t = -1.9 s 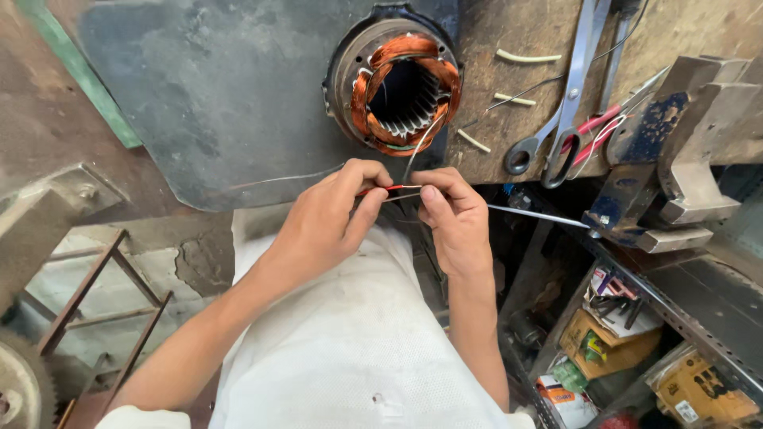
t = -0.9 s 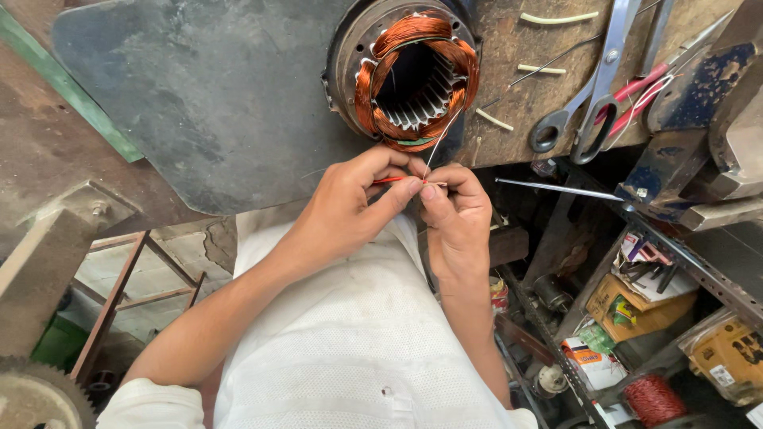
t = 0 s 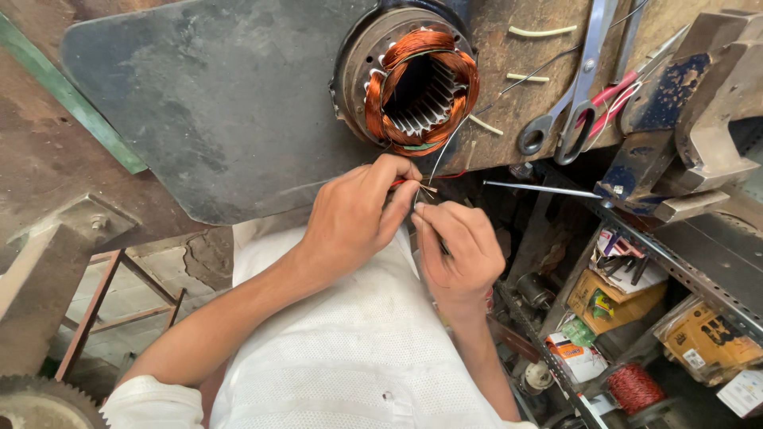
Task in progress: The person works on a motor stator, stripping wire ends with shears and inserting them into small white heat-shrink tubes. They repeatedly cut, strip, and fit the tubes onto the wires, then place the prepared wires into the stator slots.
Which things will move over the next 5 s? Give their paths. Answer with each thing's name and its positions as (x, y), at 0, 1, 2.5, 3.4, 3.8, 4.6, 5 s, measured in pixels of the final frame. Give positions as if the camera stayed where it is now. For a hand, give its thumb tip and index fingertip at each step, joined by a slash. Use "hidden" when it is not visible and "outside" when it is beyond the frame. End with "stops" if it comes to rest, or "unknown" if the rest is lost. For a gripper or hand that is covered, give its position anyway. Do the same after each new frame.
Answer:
thin copper winding lead: (430, 179) (429, 168) (415, 168) (411, 168) (408, 183) (408, 164) (409, 163)
left hand: (414, 187)/(407, 172) (409, 188)/(403, 175) (408, 194)/(406, 177) (408, 202)/(404, 185) (411, 195)/(407, 177) stops
right hand: (418, 214)/(425, 207) (433, 188)/(439, 181) (417, 214)/(419, 205) (416, 184)/(419, 176) (416, 216)/(419, 204) (414, 188)/(420, 178) (412, 188)/(413, 181)

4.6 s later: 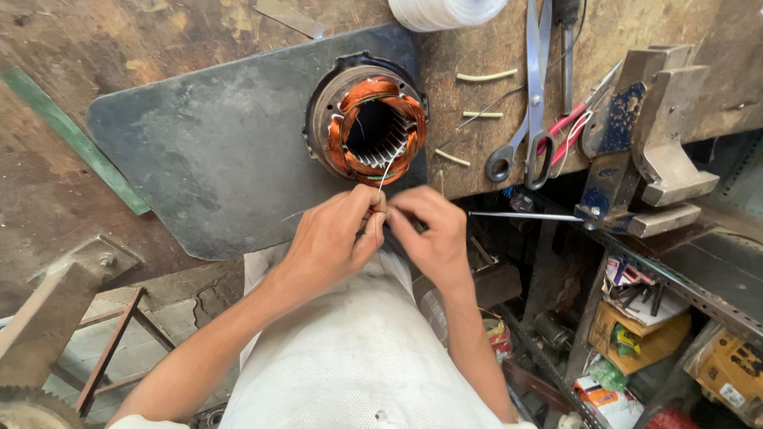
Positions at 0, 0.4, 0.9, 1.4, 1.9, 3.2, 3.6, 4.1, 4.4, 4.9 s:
thin copper winding lead: (381, 191) (385, 191) (375, 209) (374, 211) (373, 209) (377, 201) (385, 201) stops
right hand: (389, 211)/(393, 202) (390, 213)/(390, 207) (396, 226)/(402, 217) (404, 227)/(408, 218) (403, 212)/(406, 202) (402, 208)/(405, 200) (400, 212)/(403, 206) (391, 222)/(393, 213) (395, 220)/(398, 214) (396, 223)/(397, 217)

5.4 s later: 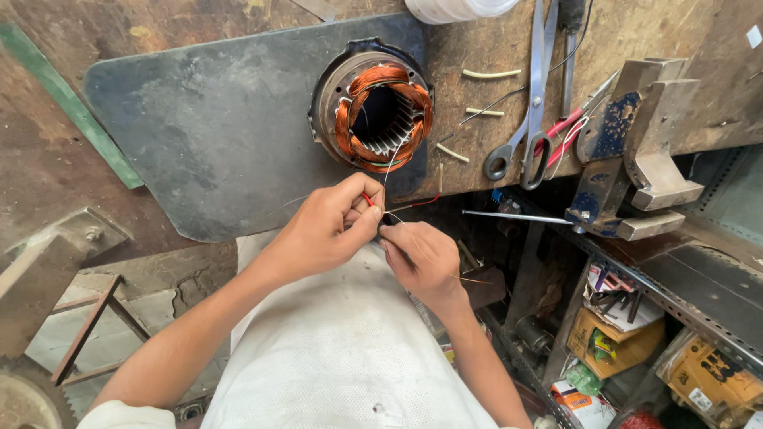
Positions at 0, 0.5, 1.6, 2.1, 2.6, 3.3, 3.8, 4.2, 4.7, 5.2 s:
blue-bladed shears with black handles: (535, 102) (535, 102) (535, 102) (535, 102) (535, 102) (542, 169) (409, 278) (393, 251) (553, 112) (547, 77)
red insulated lead wire: (368, 200) (341, 246) (376, 200) (375, 202) (378, 201) (385, 193) (389, 192) (387, 194) (379, 201) (401, 312)
thin copper winding lead: (386, 197) (374, 199) (379, 207) (383, 201) (371, 209) (368, 201) (375, 192) (375, 195) (373, 173) (375, 195)
left hand: (377, 210)/(373, 210) (375, 211)/(372, 222) (378, 221)/(375, 213) (379, 217)/(376, 207) (384, 214)/(382, 202) (401, 207)/(396, 200) (408, 204)/(403, 199) (403, 207)/(400, 201) (392, 215)/(395, 204) (363, 227)/(372, 247)
right hand: (386, 232)/(387, 224) (391, 219)/(384, 217) (388, 214)/(396, 209) (391, 230)/(403, 224) (466, 191)/(468, 177) (496, 239)/(524, 192) (398, 353)/(387, 284) (351, 301)/(382, 249) (501, 172)/(568, 139) (467, 249)/(448, 231)

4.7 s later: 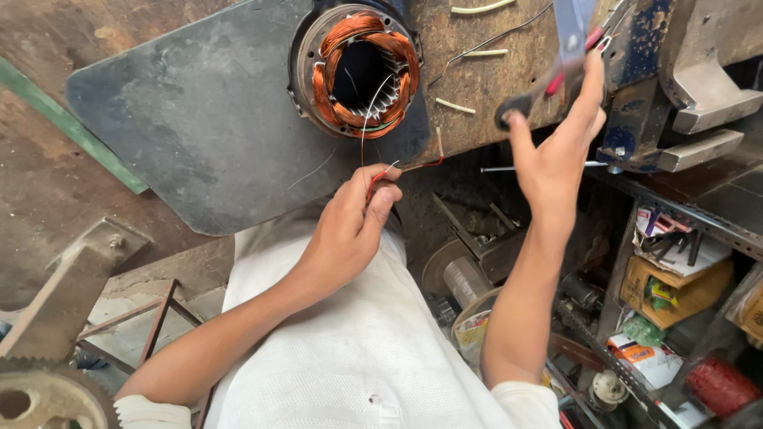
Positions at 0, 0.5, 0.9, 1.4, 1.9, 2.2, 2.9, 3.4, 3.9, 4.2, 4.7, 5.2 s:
blue-bladed shears with black handles: (572, 45) (557, 5) stops
red insulated lead wire: (378, 178) (413, 293) (388, 314) (443, 285) (443, 268) (439, 220) (443, 223) (451, 196) (404, 198) (510, 229) (447, 206) (449, 202)
small white sleeve tube: hidden (427, 239) (452, 270) (422, 302) (453, 249) (472, 216) (470, 213) (478, 188) (453, 191) (437, 194) (409, 197) (405, 192)
thin copper winding lead: (362, 149) (363, 174) (369, 222) (369, 222) (369, 222) (369, 222) (324, 202) (323, 189) (320, 186) (328, 184) stops
left hand: (392, 192)/(397, 179) (362, 209)/(373, 229) (388, 329)/(346, 333) (421, 316)/(421, 308) (448, 289)/(453, 277) (376, 248)/(342, 235) (379, 225)/(383, 199) (379, 220)/(382, 210) (386, 214)/(378, 210) (380, 209)/(378, 202) (378, 205)/(377, 195) (381, 204)/(377, 187)
right hand: (517, 126)/(593, 75) (484, 217)/(458, 201) (467, 247)/(461, 246) (544, 242)/(536, 235) (469, 256)/(440, 237) (484, 225)/(485, 209) (484, 225)/(486, 212) (485, 198)/(493, 188) (412, 199)/(413, 183) (402, 199)/(401, 185) (409, 200)/(414, 182) (418, 192)/(421, 179)

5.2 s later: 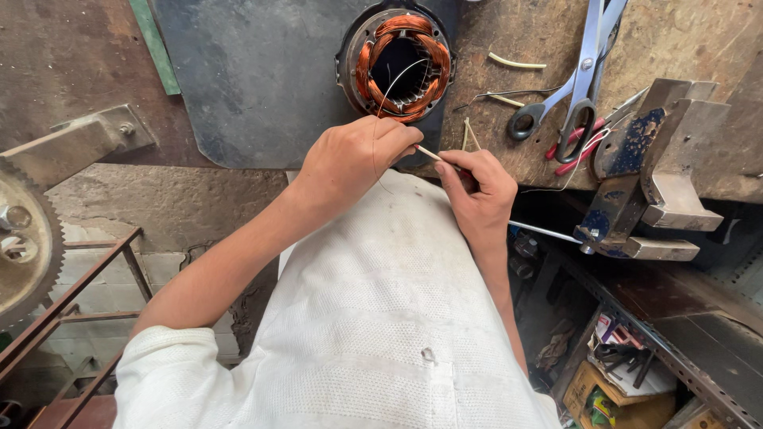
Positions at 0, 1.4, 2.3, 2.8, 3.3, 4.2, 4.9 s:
red insulated lead wire: (463, 174) (431, 198) hidden hidden (430, 156) hidden (439, 146)
small white sleeve tube: (429, 154) (398, 177) (385, 143) (377, 125) (377, 121) (378, 131) (391, 140)
thin copper winding lead: (381, 105) (397, 104) hidden hidden hidden hidden hidden
left hand: (408, 153)/(411, 134) (359, 175)/(366, 153) (367, 129)/(367, 113) (348, 114)/(366, 108) (350, 134)/(361, 122) (365, 142)/(366, 131) (370, 159)/(371, 133)
right hand: (438, 163)/(445, 151) (406, 149)/(387, 132) (390, 134)/(385, 119) (387, 128)/(387, 116) (388, 125)/(395, 115) (389, 139)/(388, 126) (416, 140)/(416, 120)

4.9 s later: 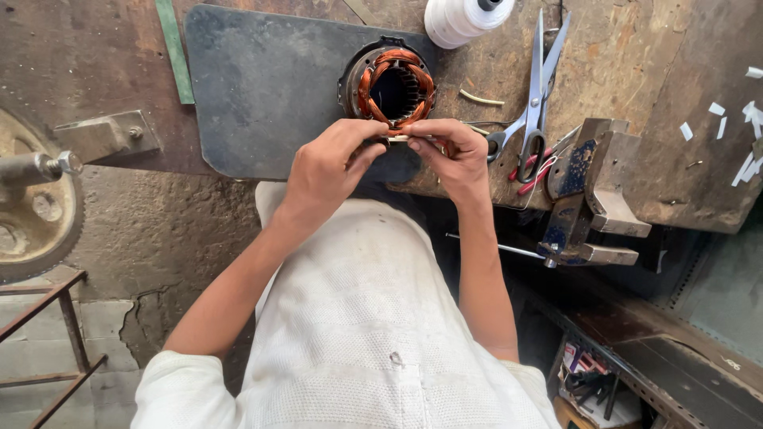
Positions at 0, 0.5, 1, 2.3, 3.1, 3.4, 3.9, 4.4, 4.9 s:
small white sleeve tube: (397, 139) (396, 141) (387, 134) (397, 135) (385, 127) (388, 125) stops
left hand: (382, 152)/(386, 128) (387, 146)/(384, 130) (376, 137)/(373, 128) (375, 133)/(377, 120) (376, 128)/(381, 112) (371, 128)/(384, 113) (381, 129)/(383, 118) stops
right hand: (414, 145)/(415, 126) (411, 145)/(414, 128) (401, 140)/(400, 125) (389, 134)/(394, 116) stops

